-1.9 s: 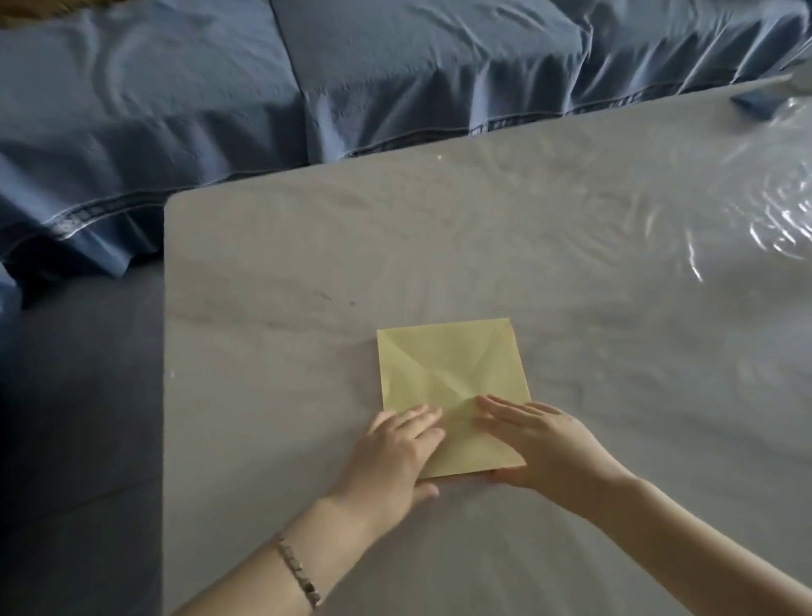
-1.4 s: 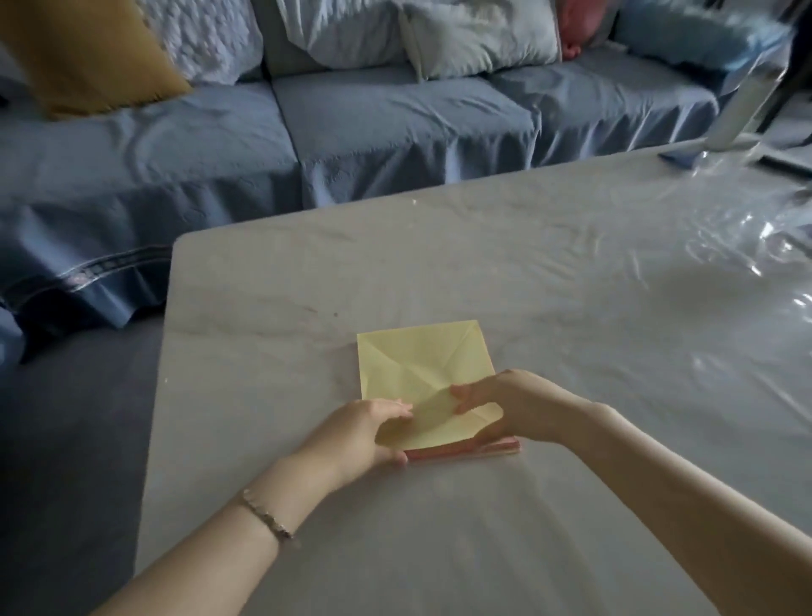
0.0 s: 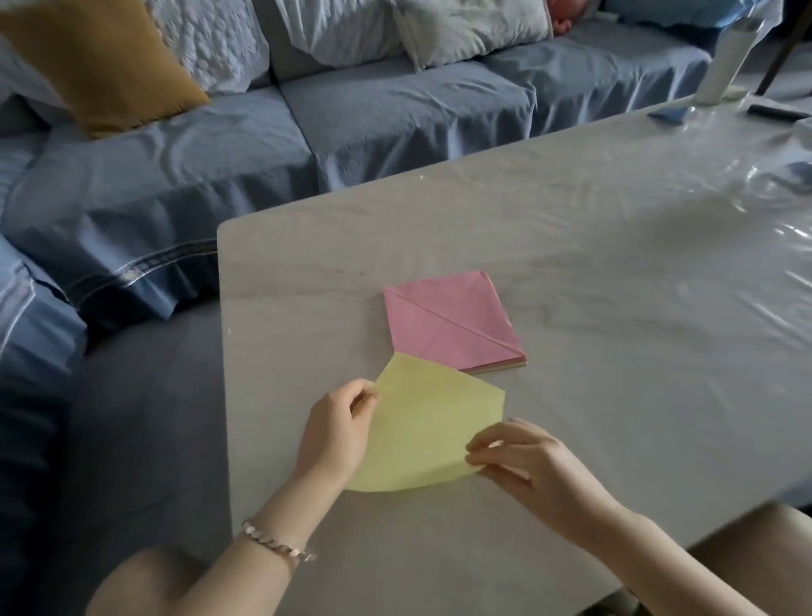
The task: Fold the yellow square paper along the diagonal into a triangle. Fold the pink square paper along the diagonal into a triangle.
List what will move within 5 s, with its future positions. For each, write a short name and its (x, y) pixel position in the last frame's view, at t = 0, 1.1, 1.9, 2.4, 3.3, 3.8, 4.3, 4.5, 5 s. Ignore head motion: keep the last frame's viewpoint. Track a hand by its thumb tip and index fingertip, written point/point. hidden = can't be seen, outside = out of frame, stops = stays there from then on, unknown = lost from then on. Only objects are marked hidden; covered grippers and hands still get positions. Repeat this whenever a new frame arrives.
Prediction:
yellow square paper: (425, 425) (453, 456) (454, 468) (433, 477) (423, 487) (419, 486) (416, 484) (433, 435) (612, 354)
left hand: (375, 395)/(380, 404) (427, 424)/(433, 394) (431, 432)/(439, 403) (372, 433)/(376, 433) (367, 463)/(372, 466) (365, 463)/(371, 468) (359, 461)/(367, 464) (368, 426)/(373, 430) (435, 368)/(432, 330)
right hand: (474, 456)/(461, 462) (459, 411)/(469, 400) (465, 416)/(463, 414) (389, 406)/(385, 397) (444, 420)/(450, 395) (436, 509)/(450, 454) (448, 604)/(420, 460) (447, 450)/(444, 414) (616, 372)/(623, 349)

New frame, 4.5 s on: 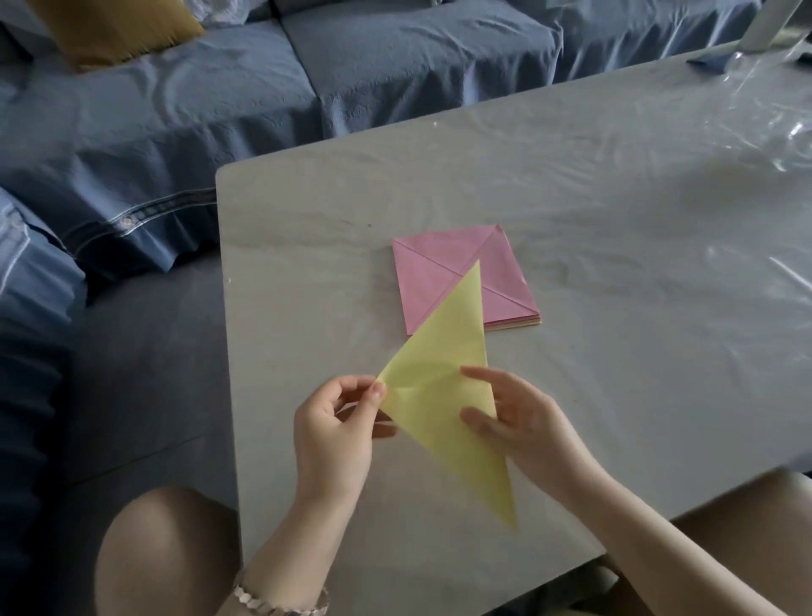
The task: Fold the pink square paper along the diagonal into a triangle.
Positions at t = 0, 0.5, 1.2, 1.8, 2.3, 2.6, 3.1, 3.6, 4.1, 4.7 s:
yellow square paper: (447, 387) (631, 315) stops
pink square paper: (454, 269) (454, 269) (457, 278) (445, 358) (430, 387) (462, 393) (468, 411) (467, 404) (463, 411) (428, 437)
left hand: (375, 380)/(381, 384) (444, 325)/(442, 286) (410, 317)/(413, 323) (371, 404)/(378, 398) (394, 358)/(395, 349) (409, 370)/(424, 372) (443, 366)/(448, 335) (440, 364)/(448, 332) (440, 370)/(446, 340) (419, 382)/(415, 353)
right hand: (458, 406)/(455, 369) (633, 334)/(642, 311) (537, 363)/(524, 350) (492, 402)/(481, 354) (470, 432)/(462, 438) (489, 382)/(487, 389) (481, 367)/(479, 366) (485, 362)/(480, 345) (480, 367)/(475, 349) (446, 382)/(422, 378)

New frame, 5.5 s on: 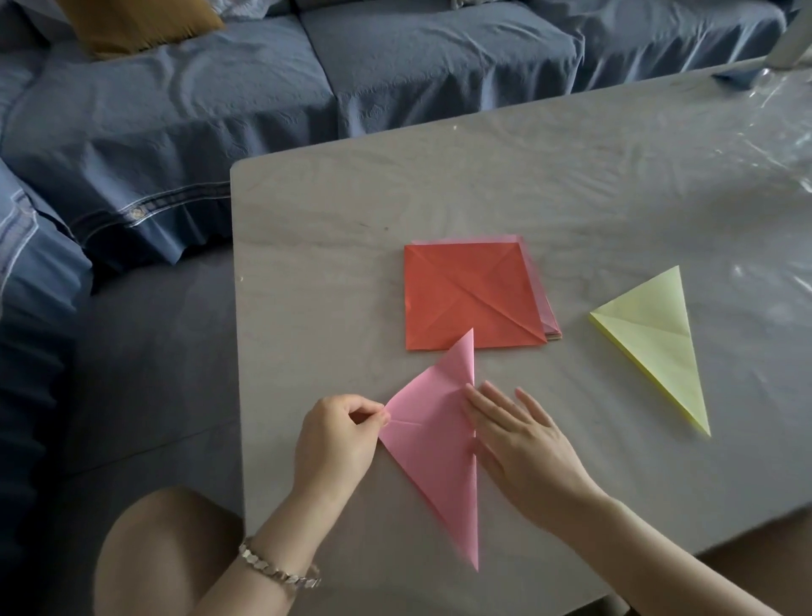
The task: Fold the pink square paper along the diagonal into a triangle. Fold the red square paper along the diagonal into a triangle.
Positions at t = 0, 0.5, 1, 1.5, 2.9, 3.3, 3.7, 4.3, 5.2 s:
pink square paper: (441, 437) (443, 442) (439, 446) (438, 443) (652, 362) stops
red square paper: (471, 292) (471, 292) (471, 292) (471, 292) (475, 293) (460, 373) (458, 396) (472, 404) (476, 446)
left hand: (386, 410)/(391, 413) (385, 411)/(389, 411) (387, 410)/(391, 415) (386, 409)/(392, 415) (429, 332)/(420, 326) (414, 370)/(412, 370) (396, 377)/(398, 357) (386, 414)/(399, 413) (454, 379)/(464, 361)
right hand: (473, 418)/(468, 414) (463, 359)/(465, 330) (452, 442)/(460, 355) (448, 558)/(469, 443) (544, 402)/(539, 365) (467, 419)/(452, 419) (508, 445)/(499, 443) (507, 393)/(508, 389) (490, 389)/(493, 381)

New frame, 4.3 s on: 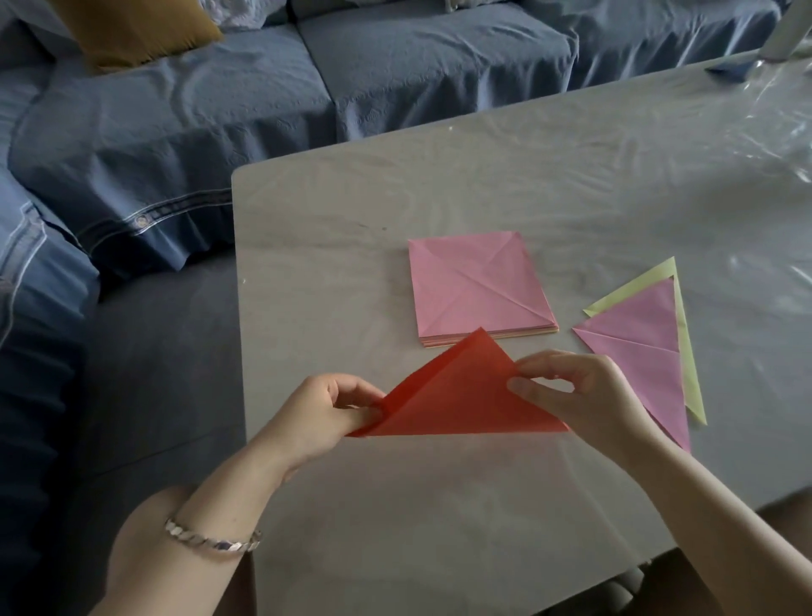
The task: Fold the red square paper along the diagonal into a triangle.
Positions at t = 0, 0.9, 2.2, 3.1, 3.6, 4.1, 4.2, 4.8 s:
red square paper: (467, 394) (468, 431) (463, 442) (447, 432) (452, 422) stops
left hand: (385, 408)/(397, 405) (448, 369)/(457, 351) (442, 369)/(460, 351) (397, 388)/(400, 388) (396, 397)/(402, 400) stops
right hand: (502, 384)/(503, 380) (484, 378)/(485, 369) (478, 378)/(470, 371) (434, 389)/(418, 379) (482, 422)/(476, 414) (480, 367)/(485, 353) (468, 356)/(479, 327) (470, 442)/(476, 340)

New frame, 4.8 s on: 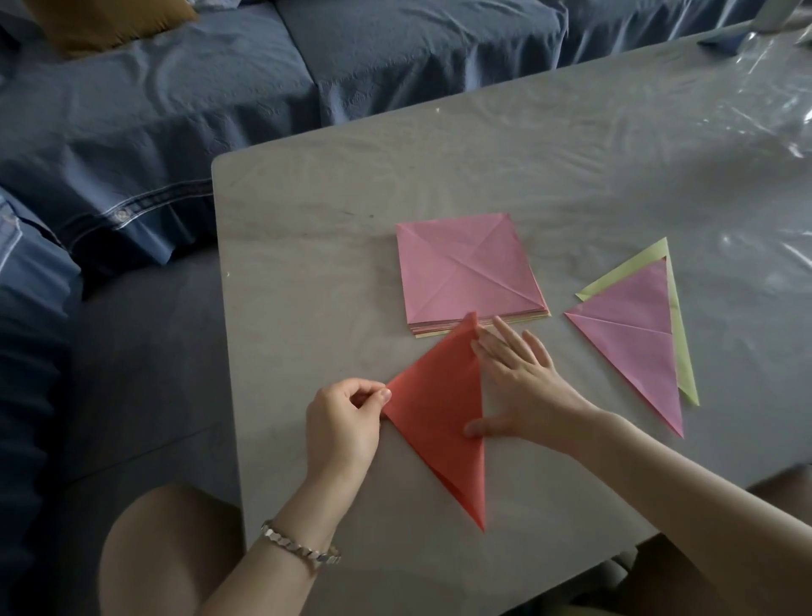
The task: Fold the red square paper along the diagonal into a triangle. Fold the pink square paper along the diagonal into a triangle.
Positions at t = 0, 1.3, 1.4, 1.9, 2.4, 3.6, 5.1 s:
red square paper: (444, 413) (640, 323) (631, 307) (632, 328) stops
pink square paper: (468, 267) (468, 267) (468, 267) (471, 265) (458, 271) (459, 362) (492, 408)
left hand: (385, 388)/(392, 391) (425, 305)/(393, 281) (428, 300)/(402, 281) (432, 292)/(402, 281) (408, 297)/(400, 297) (414, 335)/(439, 336) (467, 349)/(477, 323)
right hand: (463, 430)/(468, 327) (641, 340)/(642, 307) (598, 344)/(590, 312) (485, 328)/(477, 294) (481, 339)/(467, 304) (485, 342)/(471, 340) (505, 346)/(506, 326)

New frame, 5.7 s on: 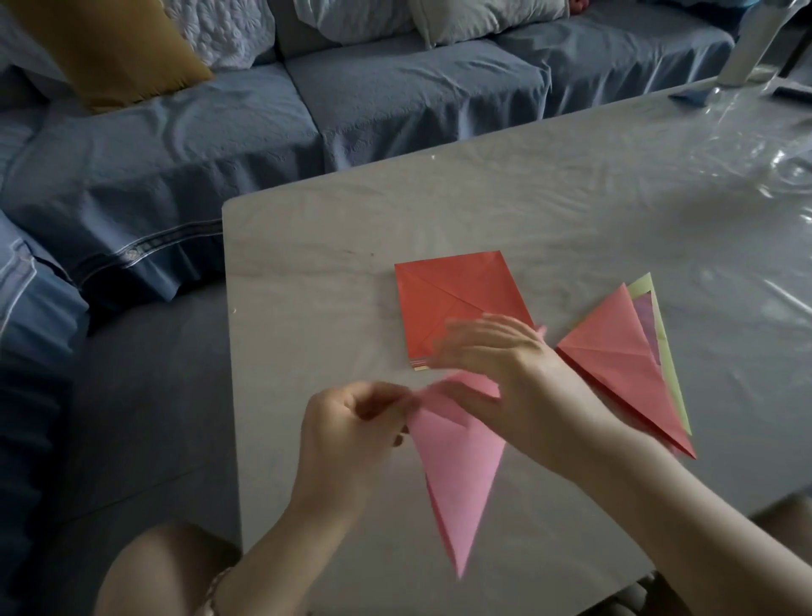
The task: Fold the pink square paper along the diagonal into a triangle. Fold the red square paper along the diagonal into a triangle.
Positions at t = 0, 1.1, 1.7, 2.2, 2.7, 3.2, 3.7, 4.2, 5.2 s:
pink square paper: (462, 451) (435, 431) (433, 431) (432, 424) (440, 408) (628, 351) (628, 358) stops
red square paper: (459, 297) (459, 297) (459, 297) (459, 297) (459, 297) (459, 297) (459, 297) (460, 302) (415, 421)
left hand: (416, 394)/(423, 400) (377, 405)/(379, 406) (377, 403)/(378, 407) (375, 404)/(377, 404) (381, 393)/(384, 395) (418, 344)/(389, 321) (422, 332)/(400, 310) (420, 324)/(403, 324) (382, 383)/(368, 373)
right hand: (435, 381)/(425, 368) (463, 368)/(465, 357) (451, 385)/(457, 331) (460, 508)/(456, 384) (457, 445)/(449, 382) (641, 357)/(641, 329) (489, 355)/(476, 327) (495, 390)/(481, 361) (465, 463)/(454, 463)

